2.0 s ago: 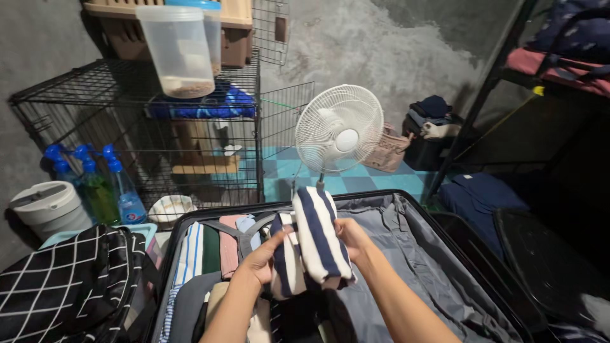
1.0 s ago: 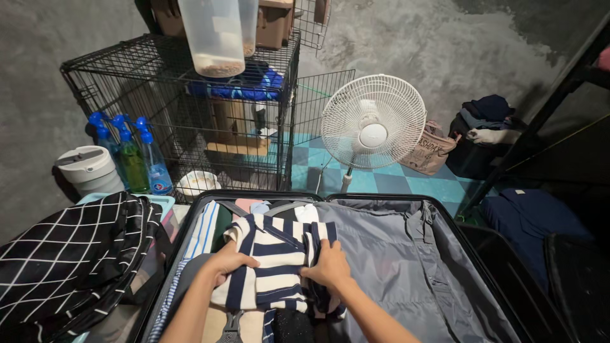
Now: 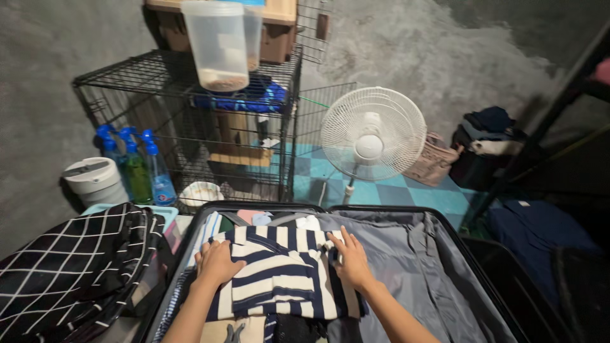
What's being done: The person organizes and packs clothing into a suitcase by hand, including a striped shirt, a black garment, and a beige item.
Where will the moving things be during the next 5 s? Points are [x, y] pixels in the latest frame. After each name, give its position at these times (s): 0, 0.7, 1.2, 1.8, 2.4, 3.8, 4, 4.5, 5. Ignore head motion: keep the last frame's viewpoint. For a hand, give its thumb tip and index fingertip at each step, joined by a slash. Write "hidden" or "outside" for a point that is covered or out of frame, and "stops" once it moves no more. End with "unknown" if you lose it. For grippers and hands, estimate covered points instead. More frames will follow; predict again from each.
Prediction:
navy and cream striped shirt: [284, 272] [279, 275] [285, 276] [278, 267] [258, 272] [271, 211] [276, 250] [278, 262] [276, 263]
left hand: [243, 265]/[228, 249] [223, 236]/[214, 243] [268, 244]/[258, 229] [262, 220]/[277, 234] [236, 264]/[236, 249] [264, 199]/[274, 203] [252, 246]/[262, 244] [271, 256]/[254, 235] [260, 265]/[234, 263]
right hand: [337, 264]/[330, 235] [333, 253]/[354, 258] [344, 257]/[350, 275] [309, 226]/[312, 225] [257, 275]/[259, 254] [286, 199]/[277, 197] [268, 242]/[269, 231] [285, 265]/[305, 243] [289, 253]/[293, 257]

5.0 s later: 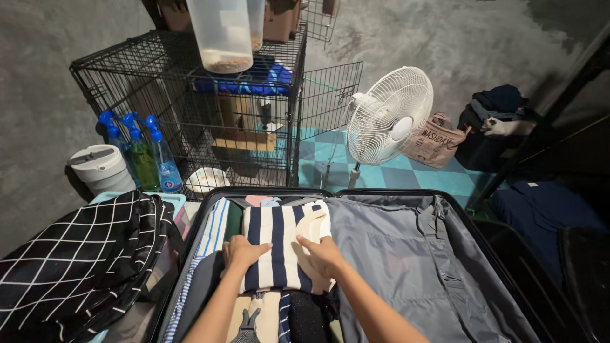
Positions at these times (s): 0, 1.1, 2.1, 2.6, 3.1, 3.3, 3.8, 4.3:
navy and cream striped shirt: [286, 246] [407, 256] [403, 228] [399, 232] [402, 241] stops
black sparkly garment: [308, 316] [308, 316] [308, 316] [308, 316] [308, 316] [308, 316] [318, 339] [320, 334]
left hand: [271, 248]/[244, 246] [383, 247]/[371, 225] [392, 231]/[384, 212] [395, 242]/[386, 222] [327, 251]/[325, 246] [311, 286]/[296, 275] [312, 300]/[300, 289] [327, 272]/[315, 278]
right hand: [300, 236]/[304, 240] [430, 245]/[445, 227] [417, 226]/[428, 211] [407, 243]/[412, 228] [362, 254]/[361, 253] [339, 280]/[334, 285] [324, 299]/[334, 299] [324, 293]/[325, 291]

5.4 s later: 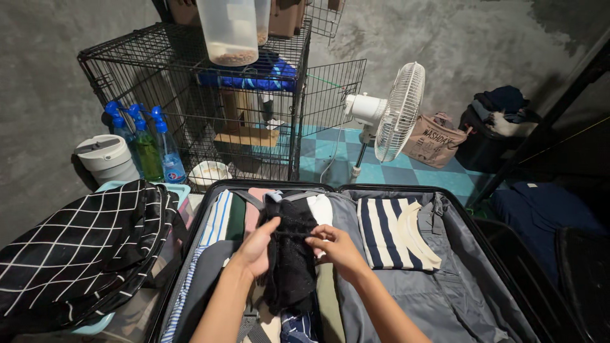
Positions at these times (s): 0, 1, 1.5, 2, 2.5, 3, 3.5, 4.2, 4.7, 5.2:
black sparkly garment: [290, 252] [309, 223] [315, 203] [342, 196] [401, 204] [451, 268] [482, 268] [471, 252] [459, 221] [397, 215]
left hand: [280, 218]/[297, 220] [245, 135]/[253, 129] [310, 115]/[313, 102] [288, 137]/[295, 130] [374, 109]/[376, 77] [465, 184]/[517, 172] [449, 184]/[450, 178] [397, 142]/[417, 132] [343, 104]/[347, 99] [321, 120]/[332, 120]
right hand: [306, 239]/[307, 231] [390, 198]/[385, 191] [323, 205]/[337, 187] [447, 161]/[439, 157] [501, 212]/[502, 190] [569, 209]/[555, 187] outside/[607, 231] outside outside [529, 156]/[513, 157]

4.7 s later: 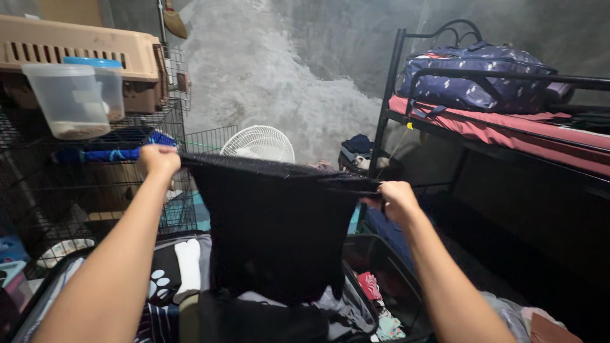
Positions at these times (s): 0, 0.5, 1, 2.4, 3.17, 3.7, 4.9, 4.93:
black sparkly garment: [276, 229] [233, 236] [190, 195] [166, 315] [197, 279] [199, 242] [168, 288] [169, 291]
left hand: [173, 156]/[176, 152] [156, 171]/[170, 170] [96, 116]/[112, 115] outside [124, 266]/[132, 254] [86, 184]/[90, 186] [86, 303]/[91, 312] [88, 305]/[93, 315]
right hand: [376, 188]/[367, 186] [306, 174]/[300, 176] [279, 145]/[269, 141] [234, 323]/[235, 309] [221, 217]/[216, 220] [279, 188]/[272, 195] [262, 287]/[265, 291] [265, 291]/[268, 295]

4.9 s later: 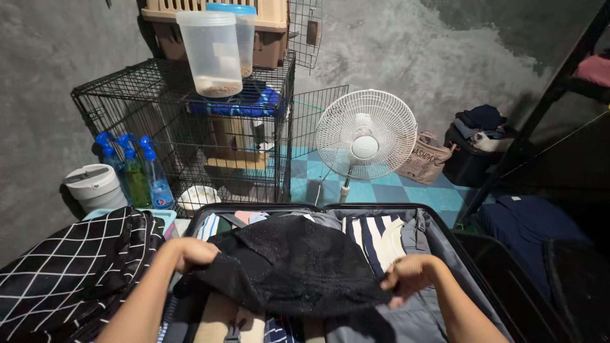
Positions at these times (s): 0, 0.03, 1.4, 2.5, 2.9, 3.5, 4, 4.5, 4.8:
black sparkly garment: [291, 267] [291, 270] [301, 282] [303, 258] [302, 251] [296, 288] [301, 268] [294, 269] [301, 270]
left hand: [224, 268]/[227, 275] [225, 270]/[228, 278] [273, 240]/[273, 233] [261, 217]/[257, 212] [239, 235]/[236, 232] [210, 317]/[211, 316] [242, 263]/[233, 273] [234, 263]/[230, 266] [232, 264]/[225, 258]
right hand: [386, 289]/[385, 290] [389, 293]/[388, 296] [373, 284]/[366, 272] [381, 256]/[390, 232] [391, 250]/[385, 244] [399, 324]/[386, 319] [391, 305]/[389, 308] [378, 311]/[380, 312] [388, 308]/[382, 309]

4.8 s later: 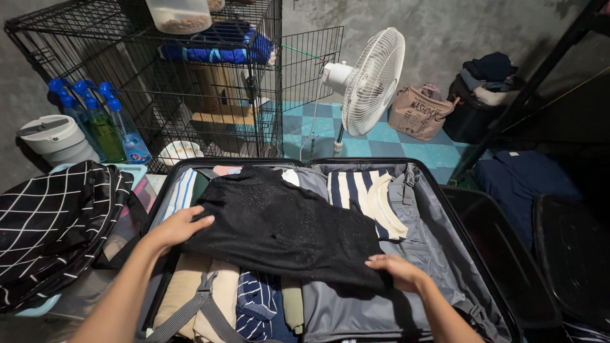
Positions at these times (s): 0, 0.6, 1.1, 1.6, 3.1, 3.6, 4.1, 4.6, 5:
black sparkly garment: [284, 227] [275, 235] [270, 232] [273, 228] [273, 228] [282, 230] [277, 233] [285, 229] [273, 242]
left hand: [212, 219]/[206, 213] [229, 226]/[217, 224] [229, 223]/[244, 210] [239, 213]/[239, 192] [219, 223]/[208, 224] [219, 228]/[213, 223] [231, 197]/[222, 187] [262, 179]/[246, 173] [236, 186]/[235, 173]
right hand: [370, 265]/[365, 265] [339, 249]/[339, 249] [278, 234]/[277, 226] [274, 229]/[282, 222] [319, 259]/[331, 249] [344, 269]/[362, 274] [356, 238]/[357, 233] [358, 235]/[358, 212] [364, 234]/[365, 228]

